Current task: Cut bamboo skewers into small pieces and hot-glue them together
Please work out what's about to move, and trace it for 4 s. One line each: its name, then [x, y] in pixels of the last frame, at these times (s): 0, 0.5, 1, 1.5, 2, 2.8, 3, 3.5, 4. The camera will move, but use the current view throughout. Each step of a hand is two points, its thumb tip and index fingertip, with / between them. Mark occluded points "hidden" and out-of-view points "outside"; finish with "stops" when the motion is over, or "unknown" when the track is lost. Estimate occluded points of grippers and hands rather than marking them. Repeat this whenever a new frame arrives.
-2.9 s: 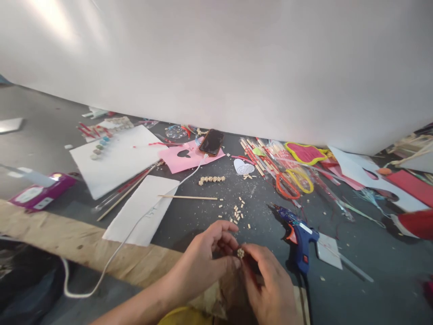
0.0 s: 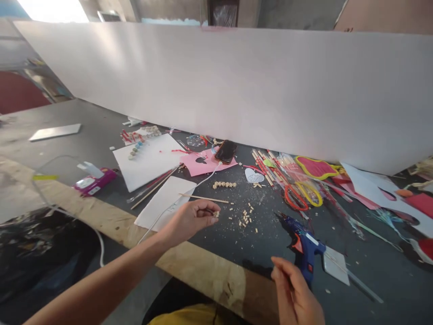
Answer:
small glued cluster of bamboo pieces: [216, 214] [226, 217] [237, 220] [250, 236] [252, 228] [251, 229] [251, 229] [250, 227] [249, 226]
left hand: [219, 219]/[220, 212] [218, 194]/[223, 195] [238, 223]/[239, 217] [250, 248]/[253, 219] [254, 228]/[252, 212] [253, 227]/[251, 215] [253, 225]/[251, 214] [252, 224]/[250, 216] [254, 231]/[250, 221]

